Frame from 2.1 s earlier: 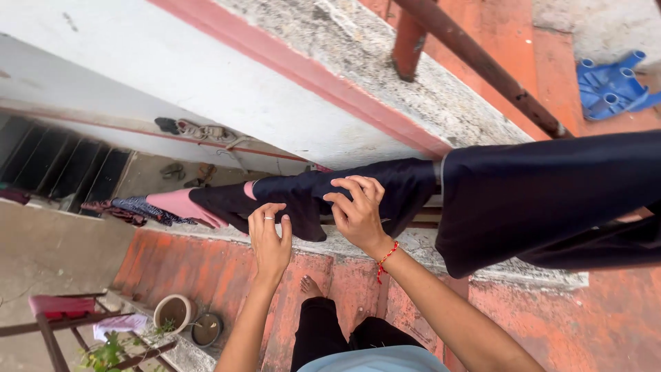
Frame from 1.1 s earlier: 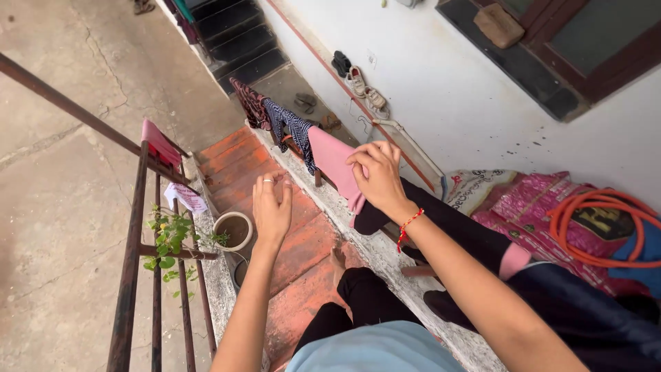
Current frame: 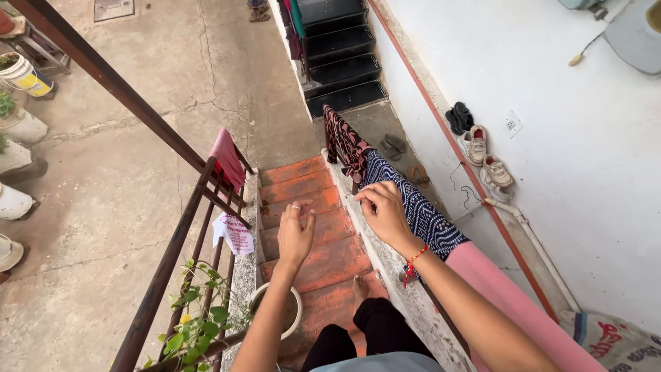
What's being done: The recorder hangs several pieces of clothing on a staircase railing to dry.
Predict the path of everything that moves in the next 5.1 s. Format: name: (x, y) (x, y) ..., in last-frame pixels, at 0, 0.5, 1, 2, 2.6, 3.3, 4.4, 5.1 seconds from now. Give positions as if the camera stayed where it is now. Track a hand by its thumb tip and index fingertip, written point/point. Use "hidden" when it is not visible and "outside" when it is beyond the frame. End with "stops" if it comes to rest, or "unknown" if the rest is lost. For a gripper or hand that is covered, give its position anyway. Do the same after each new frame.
left hand: (312, 213)/(308, 205) (303, 178)/(301, 174) (280, 150)/(278, 146) (268, 113)/(267, 112) (268, 88)/(267, 88) (261, 44)/(258, 42) outside outside
right hand: (364, 200)/(358, 200) (350, 176)/(346, 177) (327, 141)/(324, 142) (295, 98)/(293, 99) (289, 79)/(288, 80) (271, 37)/(270, 33) outside outside

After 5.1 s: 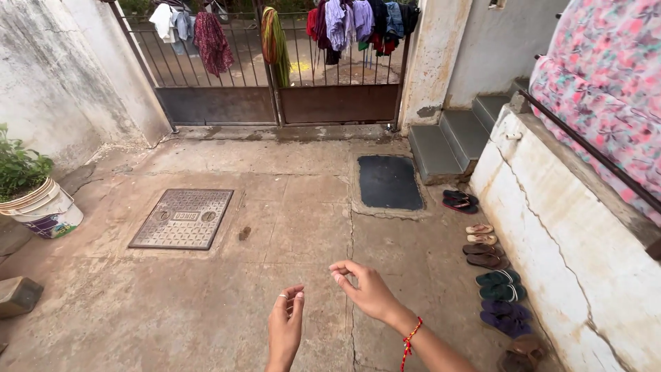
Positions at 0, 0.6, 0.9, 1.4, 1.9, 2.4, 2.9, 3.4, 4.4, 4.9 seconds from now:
maroon patterned garment: (212, 43) (212, 43) (212, 43) (212, 43) (212, 43) (212, 43) (212, 43) (245, 66) (290, 94) (291, 48)
left hand: (300, 293)/(300, 288) (311, 210)/(306, 204) (316, 191)/(312, 189) (309, 154)/(308, 154) (281, 121)/(281, 120) (253, 112)/(250, 110) (233, 113)/(229, 112) (228, 106)/(227, 109) (313, 112)/(313, 108) (281, 84)/(272, 65)
right hand: (337, 274)/(335, 268) (338, 194)/(343, 183) (340, 166)/(337, 170) (320, 125)/(318, 132) (300, 108)/(298, 112) (267, 101)/(267, 103) (233, 86)/(244, 77) (250, 97)/(273, 91) (301, 152)/(313, 123) (285, 78)/(288, 65)

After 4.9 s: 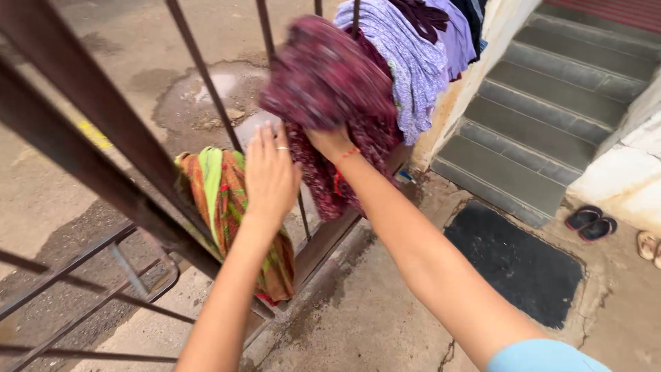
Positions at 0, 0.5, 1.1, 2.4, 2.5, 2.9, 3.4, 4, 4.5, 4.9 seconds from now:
maroon patterned garment: (333, 103) (286, 148) (257, 155) stops
grey button-up shirt: outside outside outside outside outside outside outside hidden outside (177, 369)
left hand: (298, 163)/(274, 124) (255, 171)/(220, 115) (194, 214)/(177, 184) outside outside outside outside outside outside outside/(171, 323)
right hand: (292, 128)/(292, 93) (253, 119)/(256, 100) (191, 210)/(187, 197) outside outside/(2, 267) outside outside outside outside (207, 304)/(231, 280)

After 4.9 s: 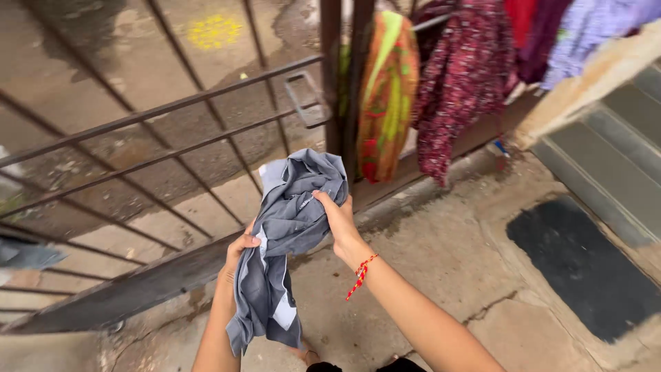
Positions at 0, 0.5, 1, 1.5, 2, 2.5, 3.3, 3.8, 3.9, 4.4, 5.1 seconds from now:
grey button-up shirt: (287, 229) (419, 213) (488, 342) outside outside outside outside outside outside hidden hidden
left hand: (254, 242)/(272, 213) (434, 163)/(437, 166) (514, 309)/(501, 316) outside outside outside unknown
right hand: (316, 192)/(330, 187) (436, 214)/(429, 224) outside outside outside outside outside unknown

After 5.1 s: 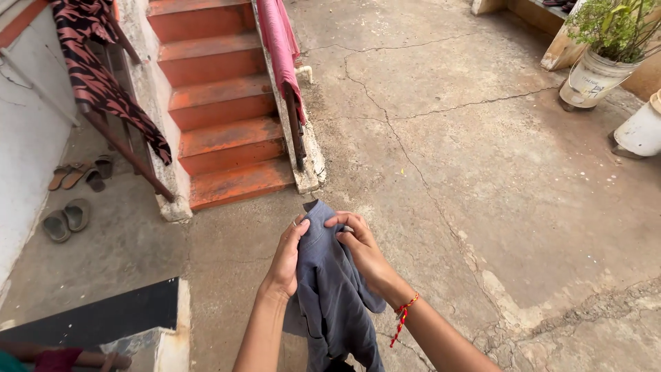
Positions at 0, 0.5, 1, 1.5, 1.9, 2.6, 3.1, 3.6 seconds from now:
grey button-up shirt: (330, 289) (311, 180) (324, 121) (349, 79) (343, 64) (298, 36) (244, 5) outside
left hand: (305, 222)/(318, 217) (312, 132)/(320, 133) (324, 80)/(332, 82) (338, 57)/(334, 56) (327, 68)/(320, 67) (261, 50)/(252, 55) outside outside
right hand: (341, 236)/(329, 226) (338, 134)/(333, 127) (341, 91)/(338, 74) (347, 54)/(346, 51) (338, 34)/(334, 27) (294, 0)/outside outside outside

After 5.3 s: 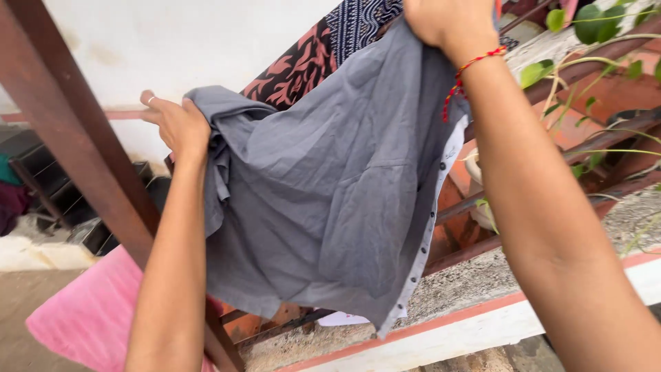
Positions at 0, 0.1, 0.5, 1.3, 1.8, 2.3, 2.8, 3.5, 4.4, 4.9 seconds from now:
grey button-up shirt: (325, 191) (326, 196) (345, 191) (340, 154) (337, 158) (346, 163) (351, 160) (353, 153) (377, 162) (378, 166)
left hand: (184, 99)/(159, 95) (206, 91)/(162, 80) (370, 68)/(350, 65) (502, 139)/(494, 105) (467, 116)/(477, 115) (467, 130)/(482, 129) (482, 150)/(472, 125) (485, 191)/(490, 174) (530, 207)/(526, 201) (536, 212)/(528, 214)

